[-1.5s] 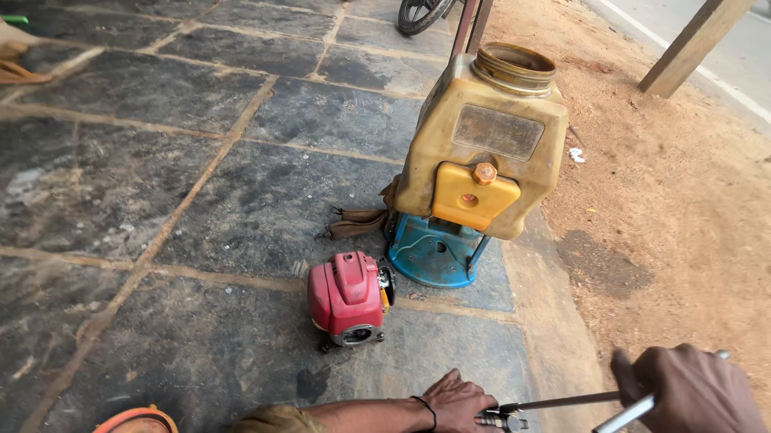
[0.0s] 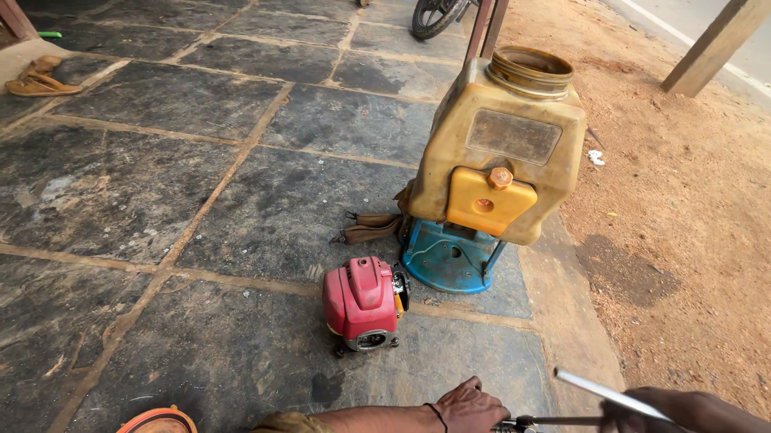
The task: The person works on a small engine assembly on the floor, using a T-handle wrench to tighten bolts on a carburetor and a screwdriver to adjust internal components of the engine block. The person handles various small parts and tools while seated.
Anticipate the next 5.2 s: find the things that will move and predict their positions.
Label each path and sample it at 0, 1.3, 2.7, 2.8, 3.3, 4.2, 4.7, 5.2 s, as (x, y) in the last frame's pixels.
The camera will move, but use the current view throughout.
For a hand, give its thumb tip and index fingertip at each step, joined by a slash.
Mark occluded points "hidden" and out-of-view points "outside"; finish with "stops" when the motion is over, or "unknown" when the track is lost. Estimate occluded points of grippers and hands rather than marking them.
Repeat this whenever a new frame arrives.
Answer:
metal T-handle socket wrench: (608, 407) (624, 380) (619, 400) (621, 400) (629, 406) (722, 426) outside outside
metal pump assembly with gear and copper tube: (506, 427) (498, 430) (463, 424) (460, 424) outside outside stops
left hand: (497, 432)/(489, 423) outside/(495, 421) (497, 429)/(491, 417) (498, 429)/(490, 417) outside/(487, 425) stops
right hand: (629, 414)/(614, 409) (618, 371)/(615, 350) (603, 352)/(614, 378) (600, 351)/(613, 380) (611, 357)/(620, 384) outside/(721, 402) outside outside

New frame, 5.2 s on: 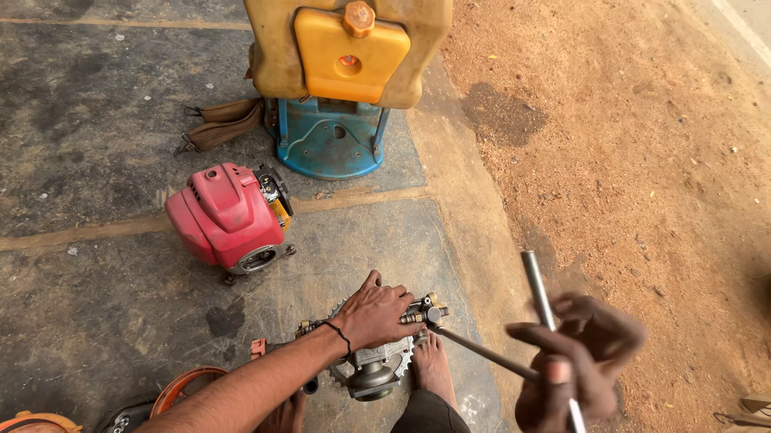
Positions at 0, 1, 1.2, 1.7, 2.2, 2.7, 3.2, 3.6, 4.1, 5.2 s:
metal T-handle socket wrench: (548, 358) (550, 330) (552, 321) (567, 237) (585, 306) (404, 325) (400, 319) (365, 319) (398, 330) (373, 298)
metal pump assembly with gear and copper tube: (373, 344) (383, 340) (385, 338) (368, 309) (359, 344) (367, 341) (364, 341) (361, 337) (356, 342) (373, 344)
left hand: (422, 327)/(400, 307) (430, 324)/(407, 306) (430, 325)/(406, 311) (416, 306)/(405, 296) (425, 339)/(443, 289) (353, 314)/(359, 304) (340, 317)/(349, 304) (315, 317)/(340, 311) (343, 342)/(347, 326) (362, 325)/(361, 310)
right hand: (566, 357)/(539, 356) (549, 296)/(548, 310) (551, 297)/(550, 301) (547, 262)/(554, 268) (633, 273)/(589, 288) (362, 321)/(360, 302) (361, 313)/(362, 302) (361, 363)/(336, 321) (398, 338)/(408, 304) (419, 315)/(394, 290)

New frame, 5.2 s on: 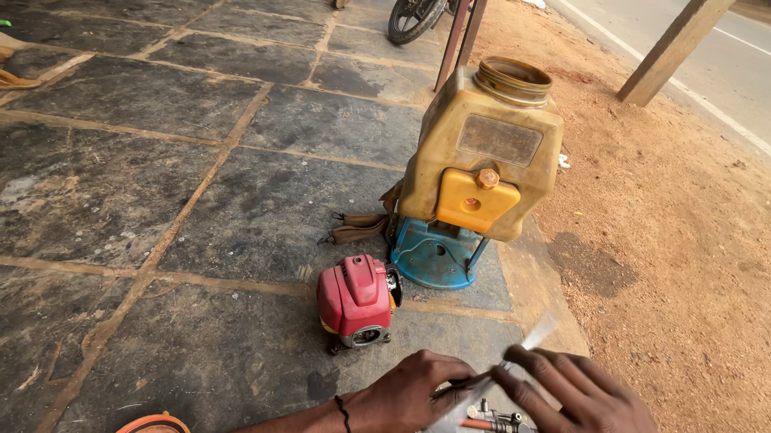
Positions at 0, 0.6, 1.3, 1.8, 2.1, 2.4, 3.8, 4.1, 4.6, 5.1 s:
metal T-handle socket wrench: (488, 379) (499, 385) (491, 370) (504, 382) (501, 382) (490, 390) (491, 388) (486, 390) (482, 383) (467, 385)
metal pump assembly with gear and copper tube: (482, 422) (475, 425) (466, 421) (459, 422) (458, 427) (456, 425) (446, 432) (444, 428) (448, 427) (443, 431)
left hand: (476, 401)/(472, 390) (474, 413)/(480, 400) (469, 401)/(468, 392) (457, 394)/(468, 389) (461, 399)/(464, 391) (460, 405)/(466, 397) outside/(408, 397) outside/(410, 391) outside/(404, 389) outside/(405, 394)
right hand: (526, 405)/(509, 375) (521, 411)/(497, 358) (503, 389)/(514, 381) (504, 383)/(511, 375) (516, 404)/(517, 367) (511, 392)/(514, 379) (465, 379)/(473, 388) (453, 374)/(472, 387) outside/(479, 393) outside/(469, 404)

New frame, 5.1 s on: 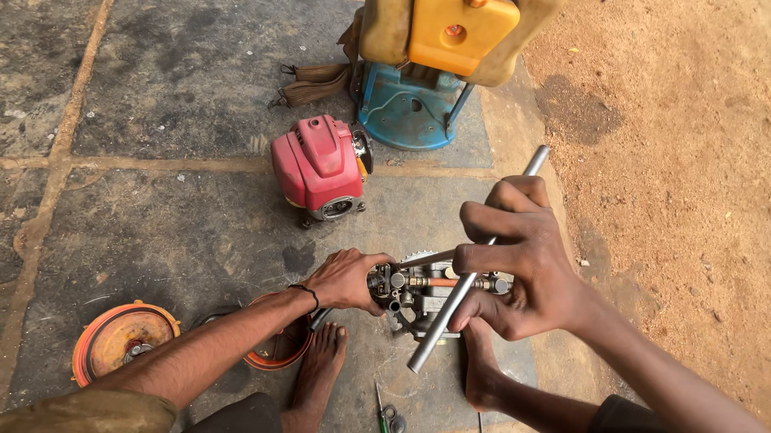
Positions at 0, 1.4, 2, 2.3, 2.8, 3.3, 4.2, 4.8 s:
metal T-handle socket wrench: (472, 262) (468, 230) (483, 305) (480, 329) (448, 336) (487, 310) (463, 281) (462, 278)
metal pump assembly with gear and copper tube: (428, 298) (430, 284) (433, 302) (444, 294) (448, 288) (442, 302) (455, 311) (451, 310)
left hand: (377, 318)/(389, 268) (380, 298)/(396, 254) (427, 321)/(458, 288) (420, 311)/(429, 298) (415, 321)/(415, 312) (451, 332)/(465, 315) (455, 314)/(469, 298) (452, 311)/(456, 297)
right hand: (455, 324)/(474, 280) (441, 256)/(476, 232) (519, 336)/(514, 312) (495, 362)/(503, 339) (481, 360)/(455, 316) (483, 337)/(486, 300) (492, 309)/(482, 282) (480, 303)/(499, 296)

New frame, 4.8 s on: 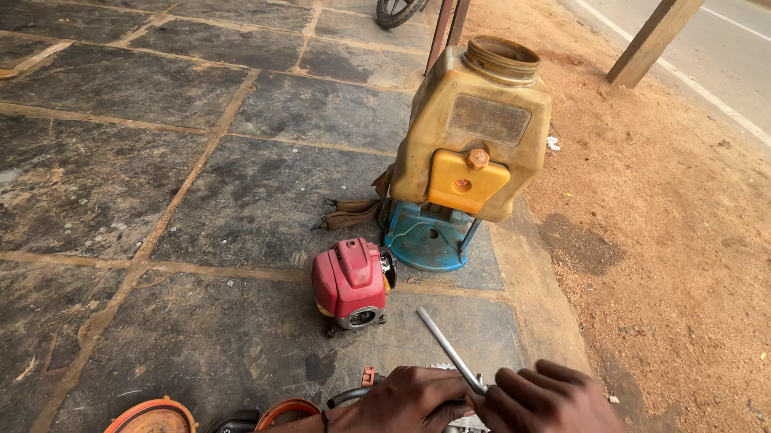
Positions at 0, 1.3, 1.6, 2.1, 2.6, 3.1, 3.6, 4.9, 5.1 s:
metal T-handle socket wrench: (476, 382) (467, 371) (472, 383) (459, 382) (421, 419) (460, 378) (521, 390) (488, 385) (471, 373)
metal pump assembly with gear and copper tube: (464, 411) (423, 388) (428, 391) (435, 395) (446, 383) (433, 391) (451, 386) stops
left hand: (465, 412)/(469, 398) (380, 423)/(410, 354) (384, 404)/(409, 361) (393, 415)/(402, 363) (393, 418)/(408, 355) (394, 417)/(407, 358) (403, 419)/(410, 356) (410, 418)/(409, 361) (409, 418)/(406, 361)
right hand: (495, 409)/(513, 402) (456, 409)/(457, 392) (451, 404)/(445, 401) (465, 388)/(473, 368) outside/(419, 427) (447, 408)/(451, 395) (497, 376)/(508, 371) (459, 383)/(487, 365) (468, 388)/(488, 374)

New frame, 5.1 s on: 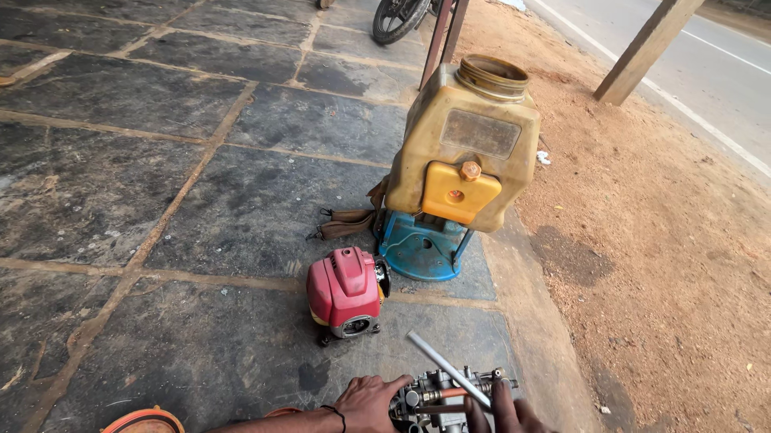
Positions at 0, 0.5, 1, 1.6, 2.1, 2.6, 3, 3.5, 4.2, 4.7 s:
metal T-handle socket wrench: (470, 391) (524, 392) (514, 387) (481, 389) (518, 404) outside outside outside outside outside
right hand: (466, 406)/(487, 392) (533, 399)/(522, 410) (505, 387)/(518, 385) (466, 408)/(486, 396) (497, 397)/(488, 385) (498, 427)/(495, 423) (474, 413)/(500, 388) outside outside outside

